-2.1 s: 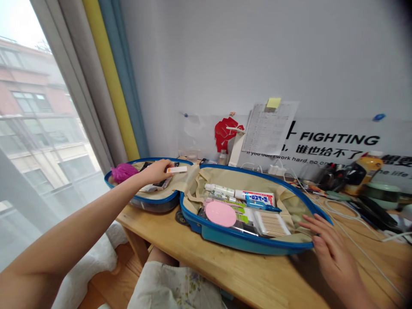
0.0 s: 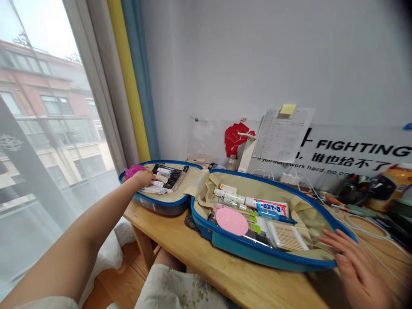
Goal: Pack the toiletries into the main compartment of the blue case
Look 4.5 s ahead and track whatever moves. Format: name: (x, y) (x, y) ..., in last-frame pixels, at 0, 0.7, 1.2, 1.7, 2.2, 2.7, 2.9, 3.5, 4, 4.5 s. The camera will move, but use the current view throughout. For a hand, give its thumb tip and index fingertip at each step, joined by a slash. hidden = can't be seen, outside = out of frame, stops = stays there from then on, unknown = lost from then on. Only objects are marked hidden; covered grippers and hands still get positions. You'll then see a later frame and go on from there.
small white bottle with green print: (162, 179) (164, 168) (228, 193) (228, 202) stops
small white tube: (157, 184) (157, 184) (157, 184) (157, 184) (157, 184) (157, 184) (162, 181) (190, 159) (230, 194) (228, 198)
left hand: (150, 185)/(154, 182) (159, 171)/(161, 170) (222, 192)/(222, 191) (221, 201)/(222, 201) (219, 179)/(218, 183) (155, 179)/(158, 175) (156, 181)/(159, 177) (184, 166)/(185, 162) (225, 195)/(226, 192) (224, 198)/(225, 196)

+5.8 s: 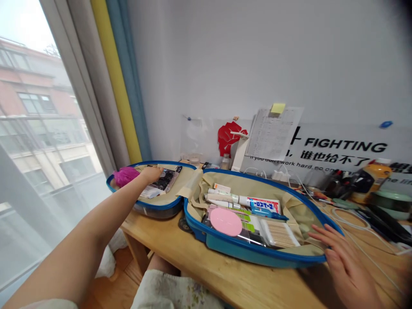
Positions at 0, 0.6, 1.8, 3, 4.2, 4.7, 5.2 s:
small white bottle: (160, 171) (221, 185) (217, 192) stops
small white bottle: hidden hidden (159, 169) (165, 163) (222, 188) stops
left hand: (159, 176)/(162, 172) (218, 186)/(221, 182) (161, 172)/(166, 168) (165, 166)/(165, 162) (213, 186)/(220, 184) (215, 183)/(221, 182) (157, 167)/(150, 157)

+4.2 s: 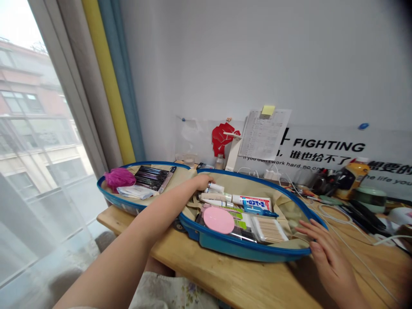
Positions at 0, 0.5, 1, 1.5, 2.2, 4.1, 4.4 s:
magenta bath pouf: (120, 179) (120, 179) (120, 179) (125, 177) (264, 181) (273, 203) (273, 203)
white soft packet: (136, 191) (136, 191) (136, 191) (136, 191) (136, 191) (143, 191) (145, 182)
left hand: (208, 185)/(214, 183) (209, 183)/(215, 181) (150, 168)/(143, 158) (125, 176)/(122, 171) (249, 180)/(252, 172) (135, 198)/(143, 189) (136, 182)/(147, 177)

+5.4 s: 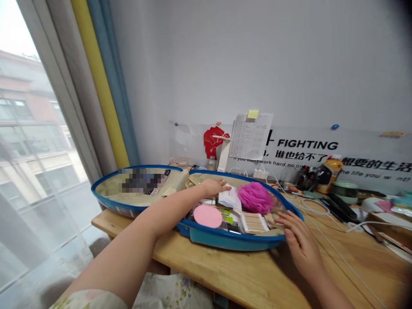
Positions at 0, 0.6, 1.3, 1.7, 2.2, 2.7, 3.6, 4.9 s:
black toothbrush multipack: (144, 183) (144, 183) (144, 183) (147, 182) (146, 178) (170, 169) (204, 198) (188, 192)
left hand: (218, 190)/(230, 190) (220, 195)/(228, 193) (136, 189)/(142, 181) (136, 194)/(142, 185) (136, 184)/(141, 180) (157, 172)/(168, 163) (192, 190)/(204, 189) (126, 212)/(132, 208)

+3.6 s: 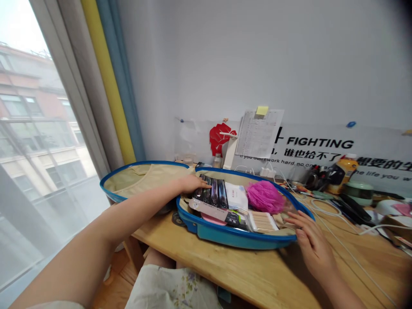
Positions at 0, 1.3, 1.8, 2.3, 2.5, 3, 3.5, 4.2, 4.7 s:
black toothbrush multipack: (212, 196) (196, 189) (196, 189) (196, 189) (198, 188) (201, 188) (201, 170) (128, 188) (132, 187)
left hand: (199, 187)/(210, 187) (135, 207)/(140, 204) (141, 218)/(147, 213) (133, 215)/(138, 207) (127, 217)/(129, 207) (125, 216)/(125, 206) (126, 217)/(126, 205) (127, 218)/(129, 204) (127, 221)/(123, 206)

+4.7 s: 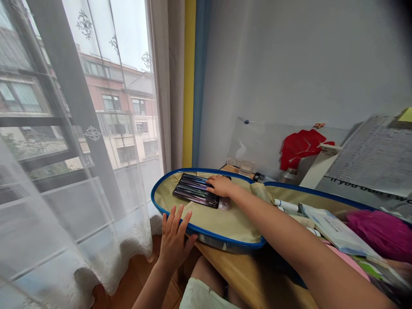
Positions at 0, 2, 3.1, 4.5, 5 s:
magenta bath pouf: (381, 233) (381, 233) (381, 233) (379, 233) (230, 175)
white soft packet: (336, 230) hidden (179, 210) (188, 208) (188, 208)

